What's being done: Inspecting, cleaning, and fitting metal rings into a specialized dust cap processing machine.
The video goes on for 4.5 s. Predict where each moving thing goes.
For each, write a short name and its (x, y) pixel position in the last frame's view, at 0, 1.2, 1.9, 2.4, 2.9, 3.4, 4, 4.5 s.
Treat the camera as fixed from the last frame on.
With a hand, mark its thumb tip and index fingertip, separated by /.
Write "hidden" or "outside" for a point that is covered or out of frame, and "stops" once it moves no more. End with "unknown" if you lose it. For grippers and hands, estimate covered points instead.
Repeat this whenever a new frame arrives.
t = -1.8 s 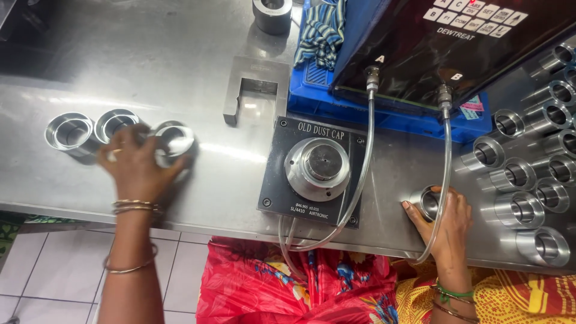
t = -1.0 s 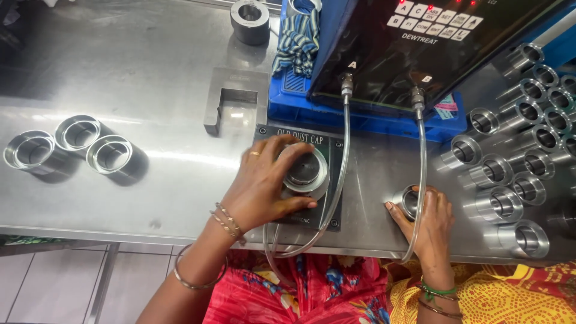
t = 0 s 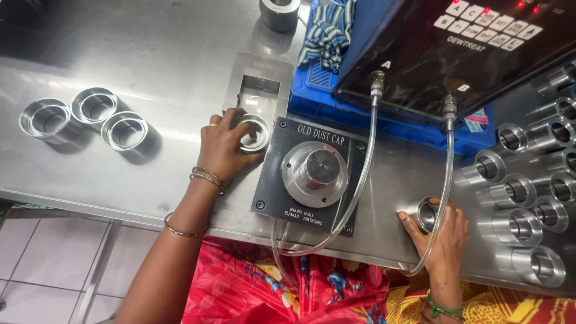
shiny metal ring: (124, 131) (113, 130) (81, 140) stops
shiny metal ring: (251, 133) (175, 135) (113, 114) stops
shiny metal ring: (425, 214) (305, 168) (342, 168) (346, 171) (318, 137) (242, 143) (253, 103) (183, 143)
shiny metal ring: (487, 167) (487, 167) (466, 181) (434, 210) (429, 208) (427, 209) (426, 210) (475, 207)
left hand: (262, 156)/(252, 139) (203, 151)/(178, 138) (359, 207)/(349, 144) (340, 221)/(348, 153) (335, 174)/(317, 120) (255, 165)/(245, 141) (258, 130)/(250, 114) (204, 166)/(180, 145)
right hand: (399, 217)/(432, 203) (287, 191)/(310, 140) (434, 191)/(465, 184) (408, 215)/(443, 196) (403, 216)/(441, 197) (401, 216)/(440, 195) (400, 216)/(438, 196) (458, 205)/(492, 191)

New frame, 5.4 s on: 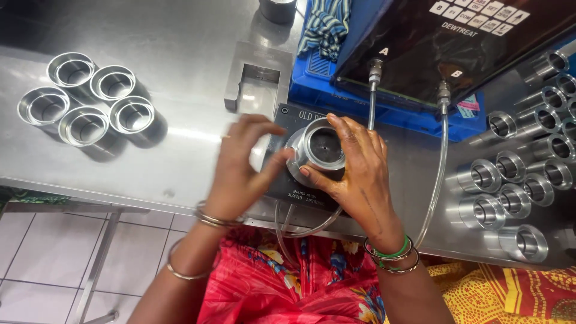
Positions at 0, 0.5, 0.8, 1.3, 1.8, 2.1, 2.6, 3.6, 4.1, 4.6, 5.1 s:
shiny metal ring: (322, 148) (329, 148) (325, 146) (327, 152) (328, 157) (331, 158) (259, 95) (255, 102) (161, 133) (134, 104) (134, 103)
shiny metal ring: (486, 211) (486, 211) (486, 211) (461, 212) (437, 212) (430, 212) (432, 209) (427, 210) (465, 199) (314, 154) (321, 149)
shiny metal ring: (481, 176) (481, 176) (481, 176) (481, 176) (481, 176) (481, 176) (481, 176) (481, 176) (481, 176) (481, 176) (457, 166)
left hand: (289, 151)/(274, 130) (320, 132)/(315, 122) (320, 128)/(312, 120) (341, 182)/(327, 130) (333, 190)/(328, 138) (338, 190)/(333, 134) (285, 122)/(258, 90) (263, 125)/(251, 108) (185, 149)/(156, 143) (145, 129)/(137, 123) (318, 178)/(298, 142)
right hand: (302, 171)/(331, 116) (308, 167)/(332, 119) (306, 170)/(329, 118) (462, 183)/(484, 176) (413, 210)/(446, 195) (402, 210)/(437, 192) (405, 210)/(439, 194) (399, 210)/(435, 194) (457, 194)/(489, 177) (291, 166)/(307, 127) (430, 177)/(453, 170)

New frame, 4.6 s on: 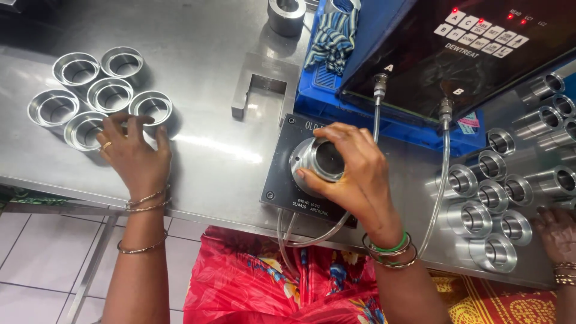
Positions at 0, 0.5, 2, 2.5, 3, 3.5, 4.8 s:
shiny metal ring: (150, 108) (166, 95) stops
shiny metal ring: (325, 159) (332, 155) (240, 130) (259, 121) (264, 107) (166, 141) (141, 126)
shiny metal ring: (459, 181) (461, 175) (415, 210) (415, 211) (415, 209) (464, 202) (344, 161)
shiny metal ring: (472, 219) (472, 219) (472, 219) (472, 219) (472, 219) hidden (449, 222)
left hand: (159, 133)/(151, 126) (328, 182)/(310, 148) (263, 141)/(239, 125) (261, 145)/(252, 122) (273, 139)/(257, 122) (195, 159)/(162, 146) (367, 196)/(356, 132)
right hand: (302, 171)/(319, 133) (434, 185)/(456, 179) (389, 217)/(421, 198) (389, 216)/(418, 198) (388, 215)/(417, 198) (453, 204)/(480, 196) (421, 225)/(444, 221)

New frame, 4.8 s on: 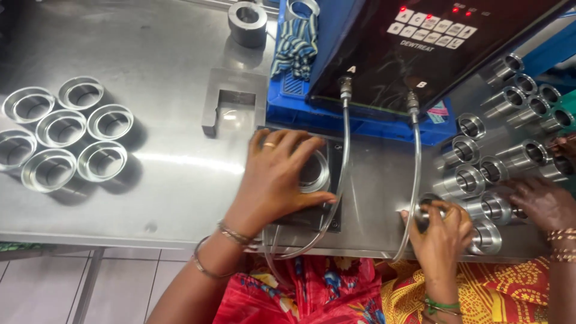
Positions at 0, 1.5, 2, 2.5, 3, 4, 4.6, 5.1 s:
shiny metal ring: (102, 160) (102, 160) (102, 160) (102, 160) (75, 161) stops
shiny metal ring: (308, 169) (233, 143) (236, 114) (150, 151) (128, 139) (123, 136) stops
shiny metal ring: (428, 212) (413, 210) (415, 211) (446, 192) (309, 170) (303, 164) (311, 172) (315, 170)
shiny metal ring: (484, 237) (484, 237) (484, 237) (484, 237) (484, 237) (484, 237) (484, 237) (443, 212)
left hand: (337, 200)/(319, 138) (242, 169)/(231, 139) (244, 139)/(234, 126) (175, 165)/(147, 155) (151, 157)/(128, 155) (238, 160)/(222, 147) (320, 199)/(324, 157) (331, 201)/(321, 146)
right hand: (403, 217)/(425, 211) (391, 212)/(421, 198) (391, 213)/(420, 199) (433, 194)/(466, 175) (282, 192)/(306, 144) (319, 177)/(346, 129) (411, 209)/(421, 207) (416, 211)/(448, 198)

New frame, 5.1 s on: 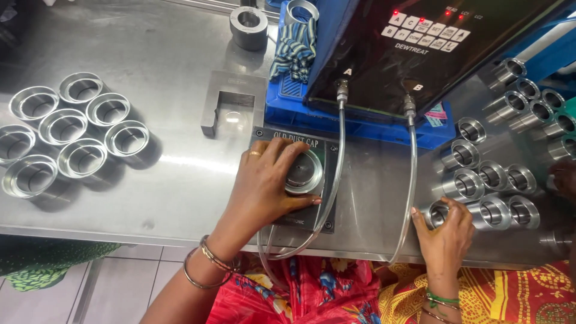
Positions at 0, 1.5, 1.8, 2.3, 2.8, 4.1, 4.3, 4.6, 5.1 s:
shiny metal ring: (301, 171) (235, 114) (201, 151) (144, 141) (142, 138) (133, 141) stops
shiny metal ring: (438, 214) (437, 213) (449, 216) (348, 180) (292, 168) (295, 173) (298, 165) (218, 126) (228, 141)
shiny metal ring: hidden hidden hidden hidden hidden (406, 204) (409, 204) (396, 214) (396, 212)
left hand: (317, 202)/(306, 147) (246, 139)/(233, 125) (221, 174)/(194, 159) (175, 154)/(140, 149) (171, 155)/(139, 147) (310, 201)/(299, 152) (318, 195)/(298, 151) (251, 146)/(219, 130) (241, 162)/(234, 142)
right hand: (411, 213)/(444, 200) (415, 212)/(445, 199) (424, 210)/(457, 203) (322, 195)/(348, 149) (288, 195)/(315, 143) (381, 210)/(397, 197) (386, 207)/(406, 197) (373, 216)/(394, 201) (371, 214)/(395, 193)

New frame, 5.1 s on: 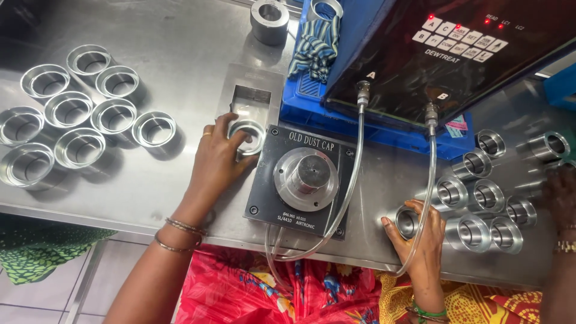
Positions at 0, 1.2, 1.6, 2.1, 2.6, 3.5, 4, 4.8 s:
shiny metal ring: (246, 138) (188, 149) (155, 133) (118, 126) (113, 134) stops
shiny metal ring: (407, 221) (455, 210) (328, 168) (305, 167) (313, 173) (314, 173) (232, 138) (248, 111)
shiny metal ring: (449, 193) (449, 193) (449, 193) (449, 193) (452, 190) (408, 209) stops
left hand: (255, 159)/(250, 138) (211, 158)/(188, 149) (179, 141)/(158, 144) (158, 133)/(150, 129) (336, 209)/(313, 159) (326, 203)/(323, 152) (253, 148)/(227, 133) (259, 137)/(248, 123)
right hand: (381, 222)/(407, 203) (445, 207)/(463, 196) (302, 185)/(332, 136) (284, 187)/(305, 142) (422, 193)/(438, 186) (386, 219)/(415, 195) stops

